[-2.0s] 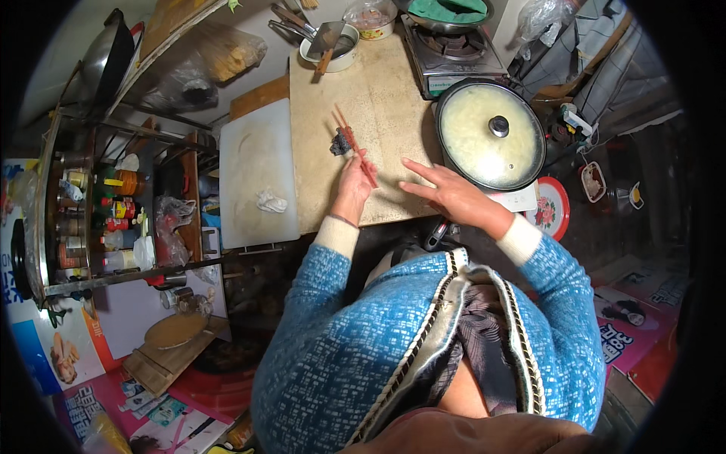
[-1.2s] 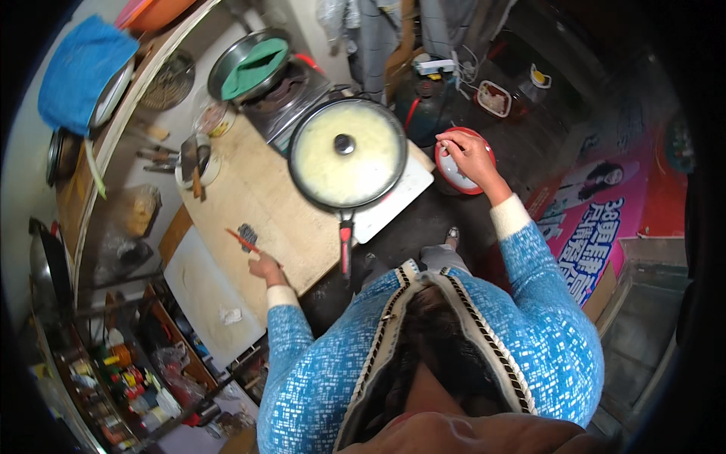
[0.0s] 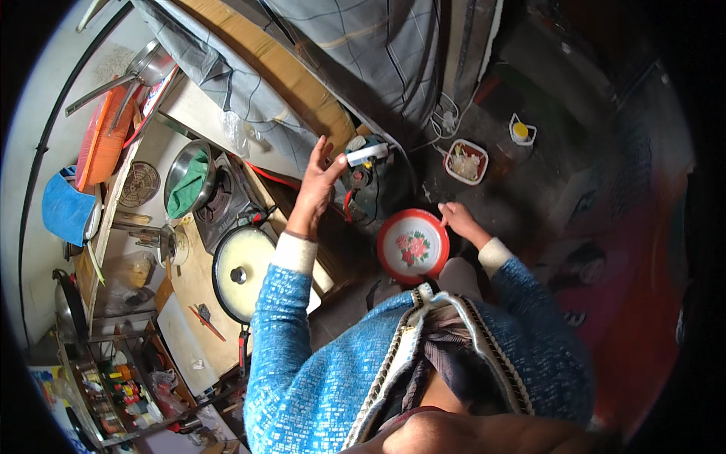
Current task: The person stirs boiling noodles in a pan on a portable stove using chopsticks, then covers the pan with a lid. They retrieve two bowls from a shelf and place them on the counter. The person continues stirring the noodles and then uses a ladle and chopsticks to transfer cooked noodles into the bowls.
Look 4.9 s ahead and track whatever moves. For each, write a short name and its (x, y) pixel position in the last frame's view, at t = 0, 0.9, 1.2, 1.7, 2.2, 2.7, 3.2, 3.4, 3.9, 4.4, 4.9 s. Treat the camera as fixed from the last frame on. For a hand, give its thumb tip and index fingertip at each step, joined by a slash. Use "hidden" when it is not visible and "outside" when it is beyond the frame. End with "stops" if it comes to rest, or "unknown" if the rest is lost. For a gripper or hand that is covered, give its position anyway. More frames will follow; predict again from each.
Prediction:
gray checked curtain: (369, 57) outside outside outside outside outside outside outside outside outside outside
left hand: (342, 157)/(323, 139) (444, 33)/(404, 27) (457, 80)/(428, 59) (389, 121)/(399, 128) (370, 95)/(364, 90) (417, 321)/(407, 321) (477, 340)/(471, 340) (477, 336)/(472, 336) (457, 324)/(450, 323) (377, 277)/(372, 272) (354, 262)/(354, 248)
right hand: (439, 207)/(441, 218) (403, 80)/(384, 69) (371, 17)/(374, 18) outside outside outside (240, 6)/outside outside outside outside outside

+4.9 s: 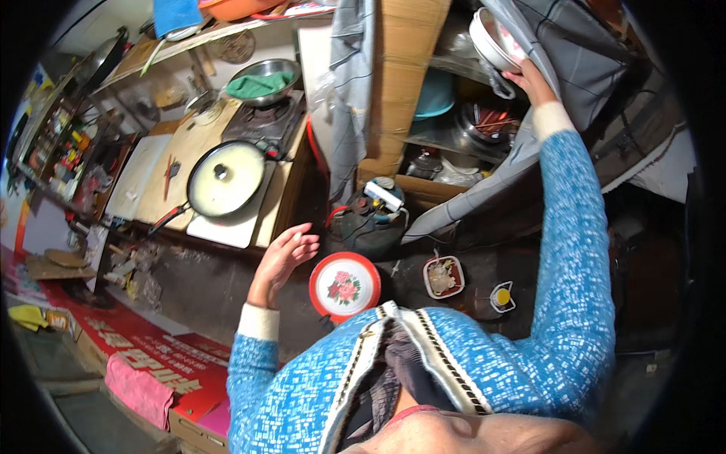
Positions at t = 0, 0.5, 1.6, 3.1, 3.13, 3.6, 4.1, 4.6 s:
white bowl with pink flowers: (503, 36) (393, 180) (124, 190) (195, 203) (195, 203) (199, 178) (222, 160) (221, 162)
white bowl with pink flowers: (490, 47) (375, 197) (111, 201) (186, 203) stops
gray checked curtain: (573, 74) (454, 121) stops
left hand: (298, 235)/(308, 229) (293, 239)/(314, 229) (104, 205)/(117, 202) (172, 206)/(179, 208) (173, 205)/(179, 206) (174, 203)/(182, 209) (173, 198)/(179, 199) (184, 187)/(190, 186)
right hand: (516, 56)/(512, 50) (418, 185)/(408, 177) (130, 178)/(133, 172) (204, 195)/(211, 194) (204, 194)/(210, 195) (202, 174)/(205, 178) (217, 172)/(220, 173) (219, 170)/(224, 178)

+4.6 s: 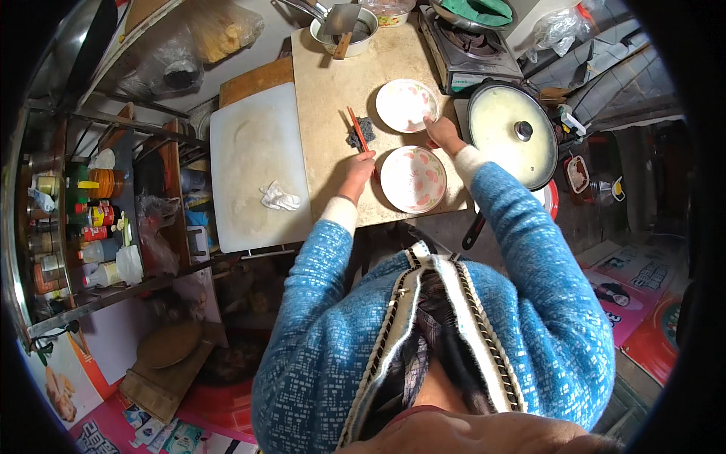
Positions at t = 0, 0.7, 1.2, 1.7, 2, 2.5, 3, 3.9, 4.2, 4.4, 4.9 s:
pair of reddish-brown chopsticks: (362, 140) (387, 143) (600, 213) (605, 260) (608, 267) (599, 239) (572, 229) (552, 157) (531, 142) (535, 133) (539, 131)
glass lid with black knob: (514, 135) (514, 135) (514, 135) (508, 134) (523, 132) (330, 99) (313, 132) (324, 131) stops
left hand: (373, 156)/(373, 151) (365, 156)/(390, 137) (501, 142)/(499, 134) (514, 132)/(508, 119) (525, 123)/(518, 106) (318, 88)/(306, 82) (310, 128)/(303, 120) (460, 202)/(462, 210) (468, 203)/(472, 218) (466, 204)/(472, 217) (463, 207)/(468, 213)
right hand: (424, 119)/(429, 127) (387, 164)/(382, 140) (596, 215)/(591, 206) (603, 263)/(598, 256) (608, 269)/(603, 261) (599, 244)/(598, 235) (578, 237)/(572, 229) (556, 146)/(550, 154) (529, 132)/(520, 136) (541, 122)/(534, 128) (542, 113)/(536, 125)

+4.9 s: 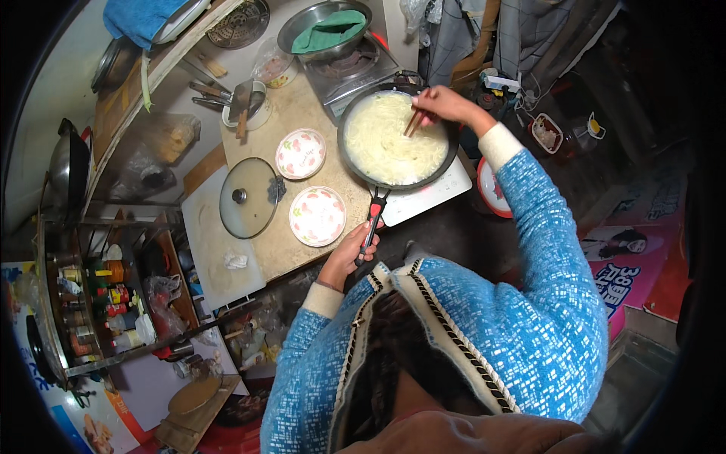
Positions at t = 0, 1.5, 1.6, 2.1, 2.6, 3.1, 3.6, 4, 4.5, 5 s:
pair of reddish-brown chopsticks: (417, 115) (379, 101) (361, 115) (369, 152) (393, 165) (411, 164) (431, 146) (446, 138) (446, 118) (425, 110)
right hand: (415, 95)/(419, 109) (365, 99)/(377, 100) (356, 106)/(363, 109) (372, 142)/(370, 143) (397, 159)/(392, 159) (413, 160)/(409, 161) (427, 148)/(425, 148) (440, 139)/(437, 140) (443, 109)/(444, 111) (424, 96)/(424, 103)

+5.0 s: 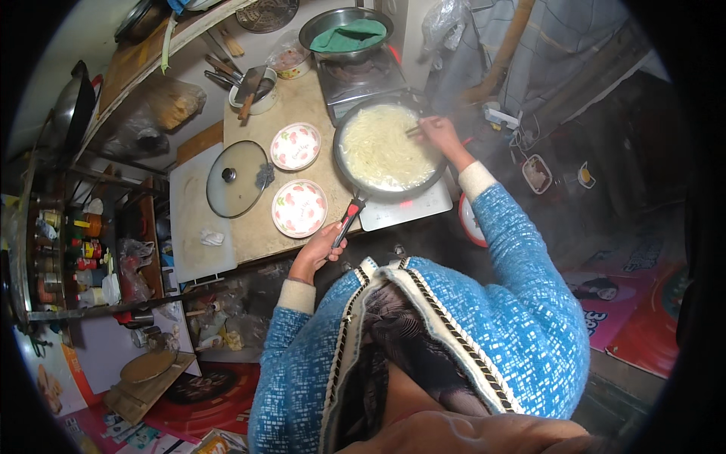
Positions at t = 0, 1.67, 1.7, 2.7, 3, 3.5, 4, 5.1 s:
pair of reddish-brown chopsticks: (422, 128) (370, 126) (375, 128) (392, 145) (408, 154) (395, 162) (390, 148) (394, 148)
right hand: (424, 115)/(423, 121) (363, 120)/(369, 123) (366, 121)/(372, 123) (389, 147)/(393, 147) (408, 155)/(408, 154) (396, 165)/(394, 161) (393, 157)/(389, 151) (396, 156)/(392, 151)

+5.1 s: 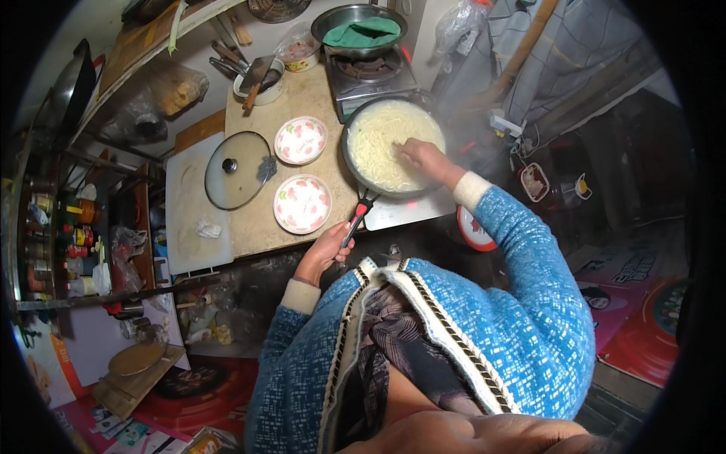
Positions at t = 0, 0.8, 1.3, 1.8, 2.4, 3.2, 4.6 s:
pair of reddish-brown chopsticks: (403, 149) (410, 168) (424, 164) (394, 154) (441, 139) (414, 137) (419, 107)
right hand: (404, 157)/(400, 151) (415, 172)/(408, 166) (428, 169)/(423, 164) (398, 163)/(392, 158) (436, 139)/(438, 146) (419, 118)/(417, 128) (418, 103)/(420, 108)

